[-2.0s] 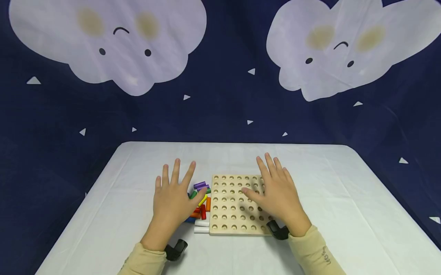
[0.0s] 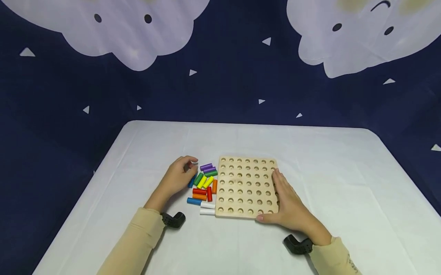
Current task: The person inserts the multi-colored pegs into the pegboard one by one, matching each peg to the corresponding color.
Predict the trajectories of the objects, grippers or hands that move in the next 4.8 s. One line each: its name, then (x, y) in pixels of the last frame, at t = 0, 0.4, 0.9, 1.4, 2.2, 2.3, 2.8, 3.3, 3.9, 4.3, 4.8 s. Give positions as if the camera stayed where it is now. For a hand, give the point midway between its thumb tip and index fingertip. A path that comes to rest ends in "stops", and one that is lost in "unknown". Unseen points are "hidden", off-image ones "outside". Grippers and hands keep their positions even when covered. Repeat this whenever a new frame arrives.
purple peg: (206, 167) (206, 167) (209, 164) (206, 158) (221, 152) (224, 153) (232, 154) stops
left hand: (198, 164) (206, 163) (208, 166) (207, 161) (225, 154) (228, 154) (235, 156) (236, 158) (217, 152) (214, 161) (215, 165)

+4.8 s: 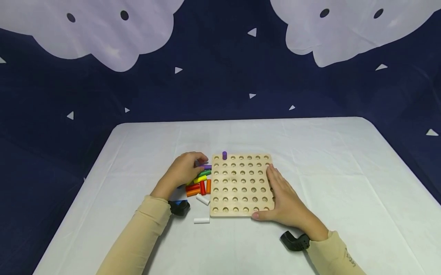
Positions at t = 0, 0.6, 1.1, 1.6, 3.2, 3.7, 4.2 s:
purple peg: (205, 167) (205, 166) (202, 160) (200, 158) (216, 153) stops
left hand: (207, 165) (206, 166) (205, 159) (204, 158) (219, 154) stops

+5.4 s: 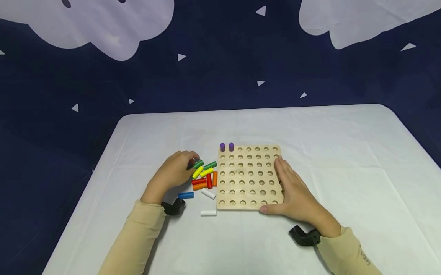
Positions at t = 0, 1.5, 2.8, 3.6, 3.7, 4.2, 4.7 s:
green peg: hidden (222, 154) (231, 155) stops
green peg: (210, 165) (210, 165) (210, 165) (210, 165) (212, 164) (211, 158) (217, 151)

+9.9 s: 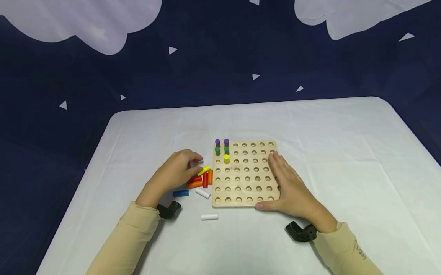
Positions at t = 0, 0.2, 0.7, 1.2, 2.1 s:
yellow peg: (204, 170) (205, 169) (203, 165) (208, 156) (217, 156)
left hand: (203, 165) (205, 170) (206, 166) (210, 160) (219, 159)

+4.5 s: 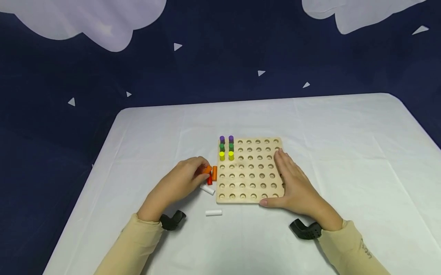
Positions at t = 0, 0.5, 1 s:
orange peg: (207, 170) (222, 159) (229, 162)
left hand: (209, 174) (225, 165) (232, 166)

